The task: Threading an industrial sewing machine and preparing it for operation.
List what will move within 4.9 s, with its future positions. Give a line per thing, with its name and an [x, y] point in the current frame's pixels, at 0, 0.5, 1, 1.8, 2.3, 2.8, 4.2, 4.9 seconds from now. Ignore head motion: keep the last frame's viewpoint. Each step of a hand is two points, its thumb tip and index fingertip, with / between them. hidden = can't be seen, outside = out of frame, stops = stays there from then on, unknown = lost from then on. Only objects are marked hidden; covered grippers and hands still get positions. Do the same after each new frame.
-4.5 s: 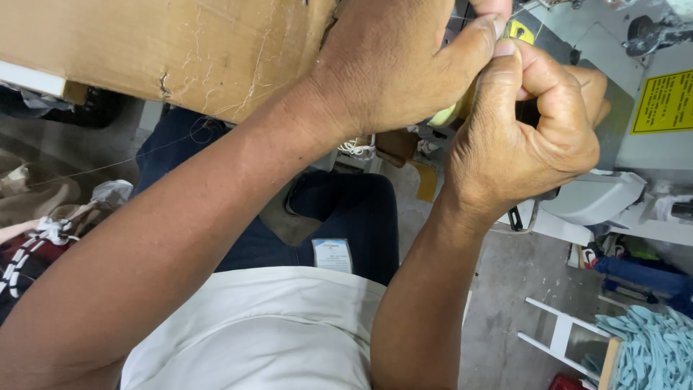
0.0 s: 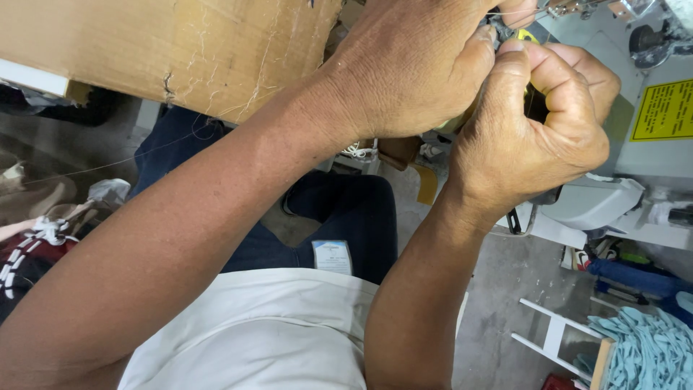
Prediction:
white sewing thread: [507, 14] [506, 11] [521, 18] [530, 33] [533, 29] [523, 23] [444, 147] [352, 175]
black thread snips: [514, 221] [514, 221] [514, 221] [514, 221] [514, 221] [514, 221] [514, 221] [504, 203]
right hand: [524, 47]/[516, 47] [525, 46]/[517, 41] [528, 45]/[520, 44] [515, 44]/[517, 47] [519, 36]/[520, 41] [528, 45]/[524, 40] [322, 379]/[324, 373] [516, 204]/[508, 193]

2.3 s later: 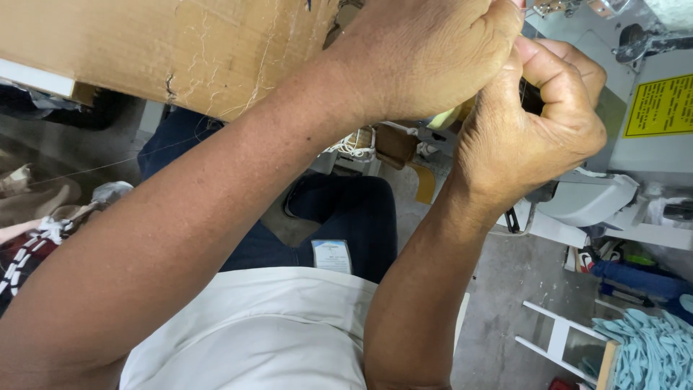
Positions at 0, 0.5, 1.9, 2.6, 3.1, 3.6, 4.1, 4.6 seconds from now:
white sewing thread: [522, 32] [512, 27] [437, 148] [348, 176] [346, 223] [335, 264] hidden hidden
black thread snips: [511, 220] [511, 220] [511, 220] [502, 204] [496, 205] [490, 206] [483, 207] [502, 198]
right hand: [509, 39]/[510, 44] [518, 49]/[513, 43] [320, 377]/[321, 371] [514, 205]/[506, 194] [368, 236]/[377, 239] [357, 252]/[377, 259] [463, 201]/[481, 194] [488, 180]/[505, 180]

